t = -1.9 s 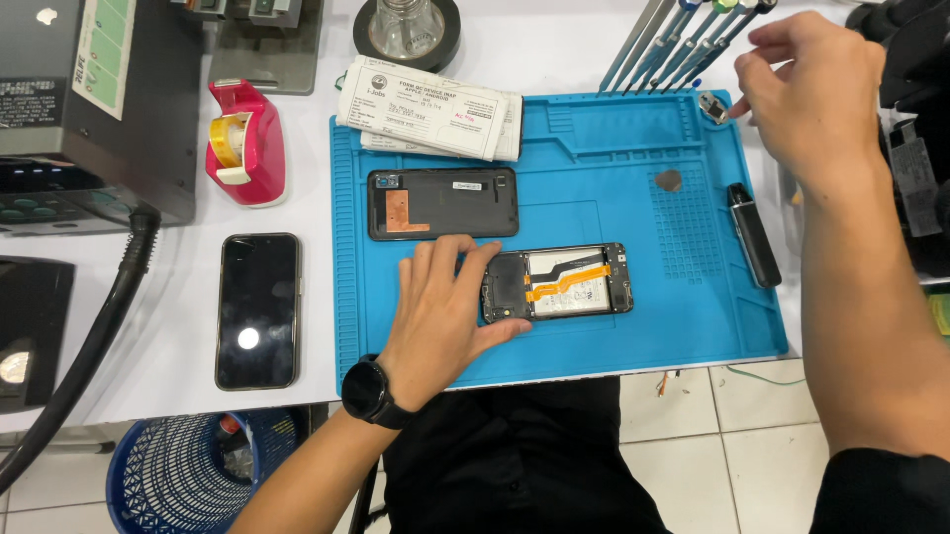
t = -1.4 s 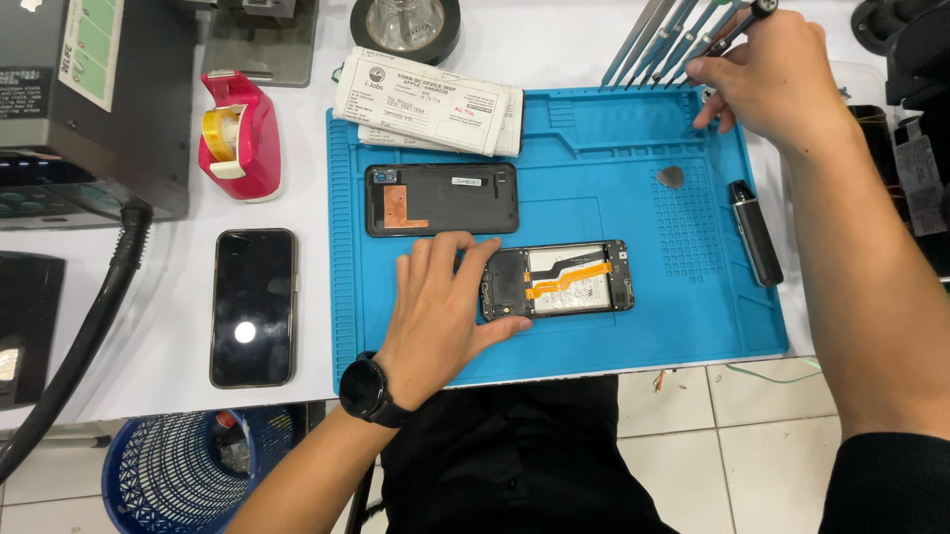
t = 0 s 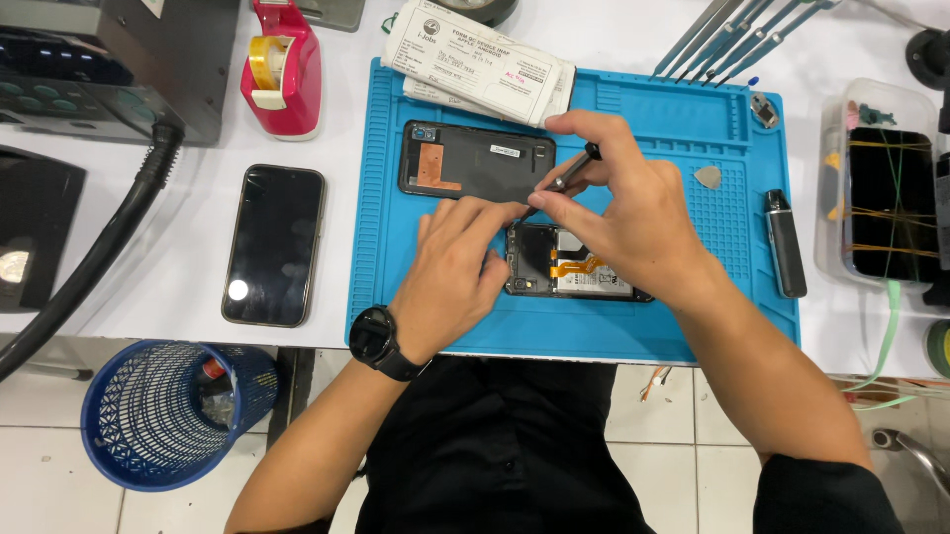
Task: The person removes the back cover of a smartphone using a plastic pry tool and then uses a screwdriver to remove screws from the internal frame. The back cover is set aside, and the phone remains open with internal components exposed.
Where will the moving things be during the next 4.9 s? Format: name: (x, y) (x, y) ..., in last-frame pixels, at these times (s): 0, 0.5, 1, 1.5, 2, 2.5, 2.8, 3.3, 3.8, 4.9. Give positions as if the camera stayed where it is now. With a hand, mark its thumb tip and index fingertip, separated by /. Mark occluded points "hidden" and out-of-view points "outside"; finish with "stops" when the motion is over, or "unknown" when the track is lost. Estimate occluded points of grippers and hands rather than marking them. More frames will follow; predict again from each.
black precision screwdriver: (564, 177) (557, 185) (536, 203) (532, 208) (547, 201) (551, 197) (552, 198) (550, 200) (551, 199) (580, 193)
left hand: (489, 257)/(526, 216) (486, 260)/(527, 217) (491, 261)/(520, 220) (490, 259)/(521, 218) (487, 259)/(526, 213) (488, 255)/(521, 217) (487, 253)/(523, 218) (487, 254)/(523, 218) (486, 253)/(522, 220) (497, 222)/(491, 223)
right hand: (535, 199)/(555, 131) (519, 211)/(538, 141) (535, 199)/(517, 146) (527, 190)/(522, 140) (518, 208)/(522, 138) (549, 195)/(540, 135) (540, 197)/(535, 143) (565, 192)/(544, 137) (554, 192)/(547, 135) (572, 182)/(590, 118)

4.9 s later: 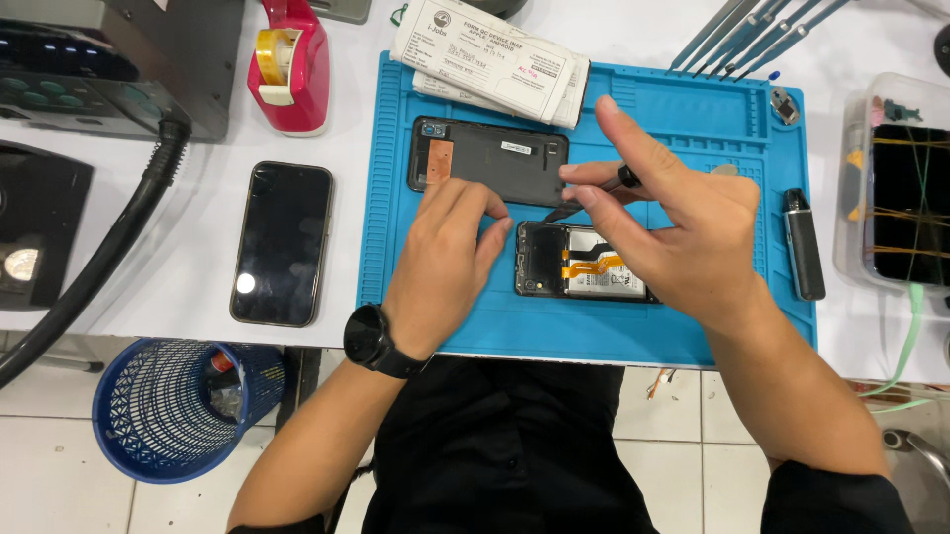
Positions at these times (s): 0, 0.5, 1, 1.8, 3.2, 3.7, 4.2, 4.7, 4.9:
black precision screwdriver: (594, 193) (581, 207) (578, 210) (541, 218) (557, 209) stops
left hand: (505, 220)/(499, 222) (502, 222)/(499, 214) (489, 179)/(512, 176) (515, 227)/(525, 210) (502, 236)/(523, 215) stops
right hand: (585, 180)/(607, 114) (572, 192)/(585, 138) (560, 188)/(571, 151) (545, 217)/(524, 178) (560, 226)/(526, 164) (560, 224)/(527, 163) (556, 224)/(532, 157) (552, 224)/(527, 167) (542, 219)/(535, 158)

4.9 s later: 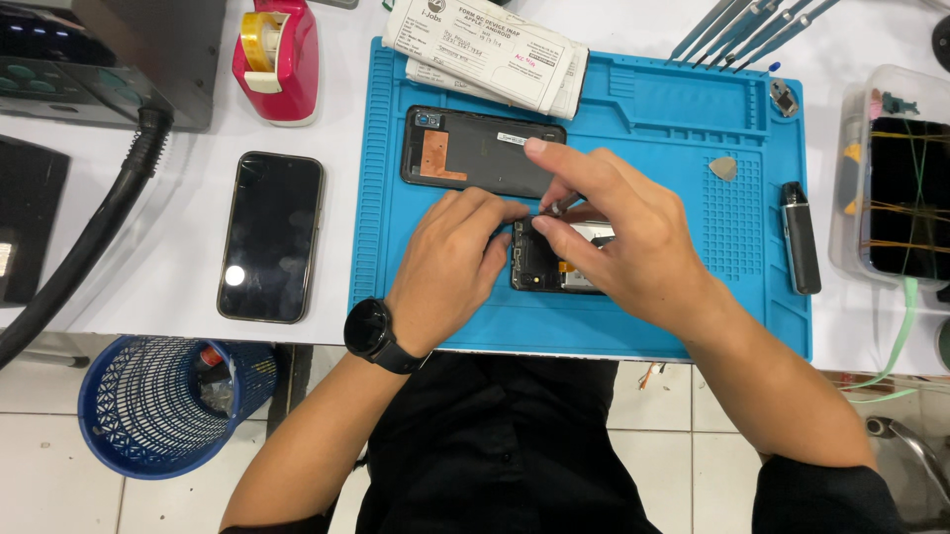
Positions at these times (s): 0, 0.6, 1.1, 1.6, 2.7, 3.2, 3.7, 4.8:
black precision screwdriver: (563, 206) (573, 202) (598, 214) (570, 239) (565, 247) (568, 247) (549, 267) (539, 268)
left hand: (507, 234)/(525, 213) (518, 237)/(514, 236) (503, 176)/(506, 179) (510, 216)/(506, 213) (506, 230)/(506, 220) (500, 209)/(500, 226) (494, 160)/(497, 175) (519, 301)/(535, 214)
right hand: (541, 215)/(536, 152) (554, 214)/(554, 147) (578, 227)/(589, 155) (550, 251)/(545, 191) (544, 255)/(545, 196) (547, 254)/(545, 197) (527, 274)/(527, 235) (539, 274)/(524, 235)

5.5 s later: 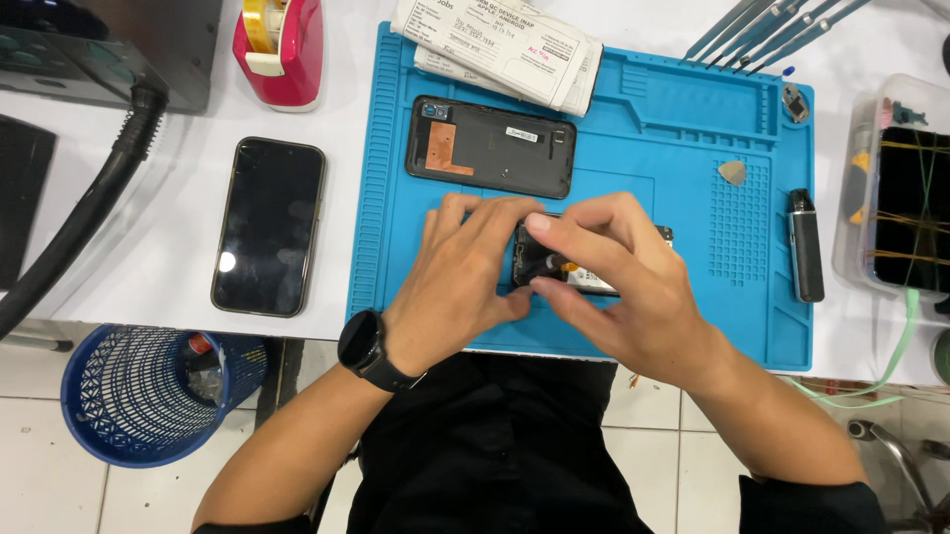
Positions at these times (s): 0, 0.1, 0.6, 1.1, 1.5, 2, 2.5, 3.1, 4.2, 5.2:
black precision screwdriver: (551, 263) (549, 263) (552, 261) (542, 260) (546, 260) (557, 255) (560, 255) (662, 236) (649, 266) (587, 281)
left hand: (526, 293)/(540, 217) (521, 293)/(537, 218) (521, 288)/(528, 221) (515, 288)/(521, 228) (513, 287)/(516, 245) (510, 289)/(513, 257) (511, 282)/(509, 269) (518, 256)/(505, 255) (507, 179)/(515, 174) (531, 223)/(528, 208)
right hand: (538, 275)/(540, 225) (541, 267)/(540, 225) (529, 273)/(535, 224) (534, 272)/(518, 227) (546, 264)/(523, 228) (539, 260)/(534, 216) (553, 268)/(545, 211) (636, 245)/(697, 169) (614, 265)/(702, 222) (572, 285)/(583, 257)

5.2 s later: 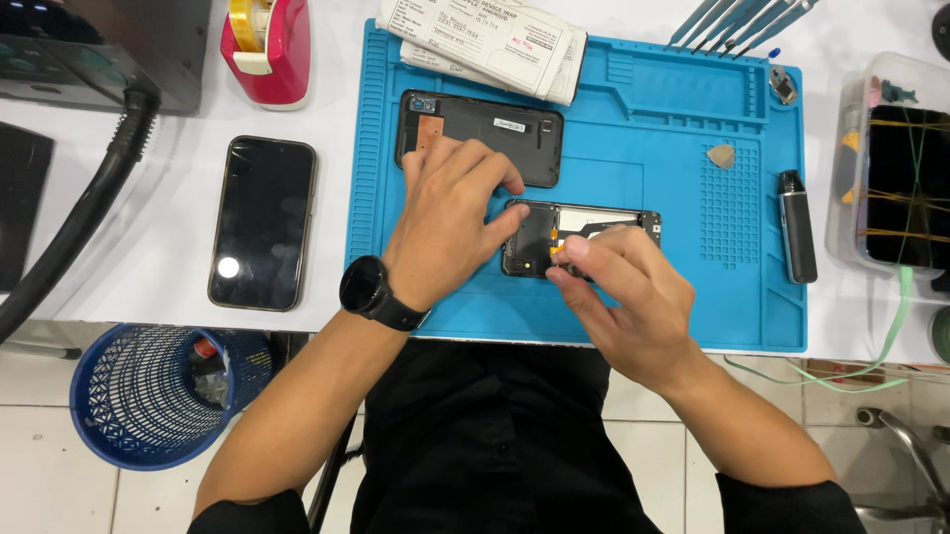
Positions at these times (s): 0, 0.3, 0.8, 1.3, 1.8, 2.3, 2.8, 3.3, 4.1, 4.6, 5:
black precision screwdriver: (572, 264) (584, 260) (597, 252) (592, 248) (587, 250) (588, 254) (588, 252) (592, 250) (614, 235) (620, 215) (617, 215)
left hand: (519, 211)/(514, 196) (518, 211)/(513, 196) (517, 212)/(513, 196) (517, 212)/(512, 196) (518, 212)/(511, 197) (517, 213)/(512, 200) (516, 213)/(512, 200) (517, 212)/(513, 199) (550, 275)/(550, 262) (523, 260)/(531, 281) (526, 249)/(532, 284)
right hand: (559, 269)/(566, 239) (576, 268)/(587, 221) (598, 247)/(607, 208) (605, 243)/(599, 200) (599, 246)/(588, 205) (594, 251)/(591, 213) (590, 253)/(587, 207) (602, 247)/(597, 203) (626, 219)/(661, 178) (631, 199)/(669, 162) (615, 203)/(646, 166)

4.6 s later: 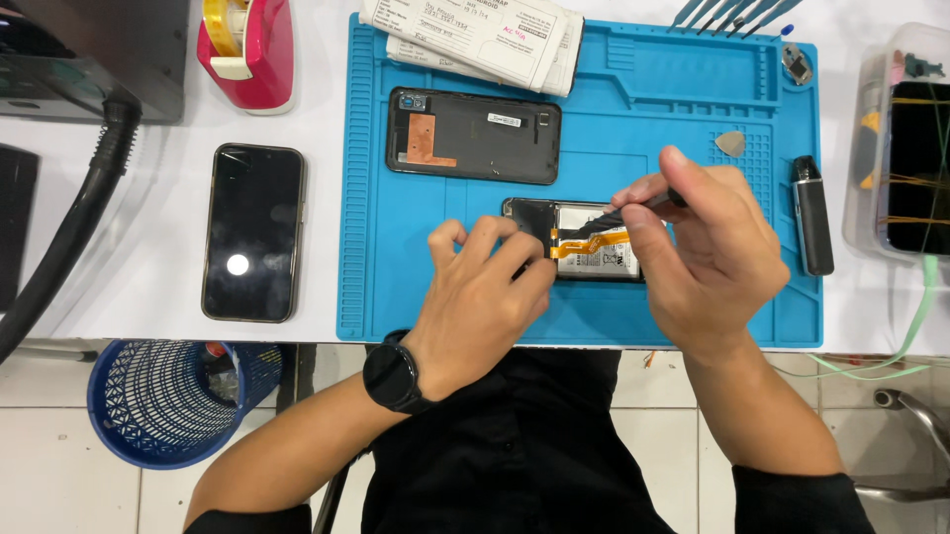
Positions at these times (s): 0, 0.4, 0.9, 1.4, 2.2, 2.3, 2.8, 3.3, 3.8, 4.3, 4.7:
black precision screwdriver: (619, 217) (616, 217) (601, 226) (595, 229) (594, 231) (592, 230) (589, 231) stops
left hand: (521, 263)/(528, 287) (523, 252)/(530, 289) (533, 164)/(515, 181) (493, 142)/(510, 156) (526, 177)/(538, 183) (532, 206)/(545, 199) (529, 214)/(542, 217) (530, 215)/(540, 218) (530, 218)/(542, 218) (529, 218)/(541, 218) (530, 222)/(545, 226)
right hand: (631, 198)/(670, 160) (614, 203)/(645, 166) (607, 205)/(630, 180) (599, 219)/(607, 192) (618, 219)/(611, 192) (588, 225)/(608, 195) (611, 223)/(607, 194) (603, 219)/(608, 195) (603, 229)/(607, 194) (598, 226)/(608, 200) (604, 225)/(611, 192)

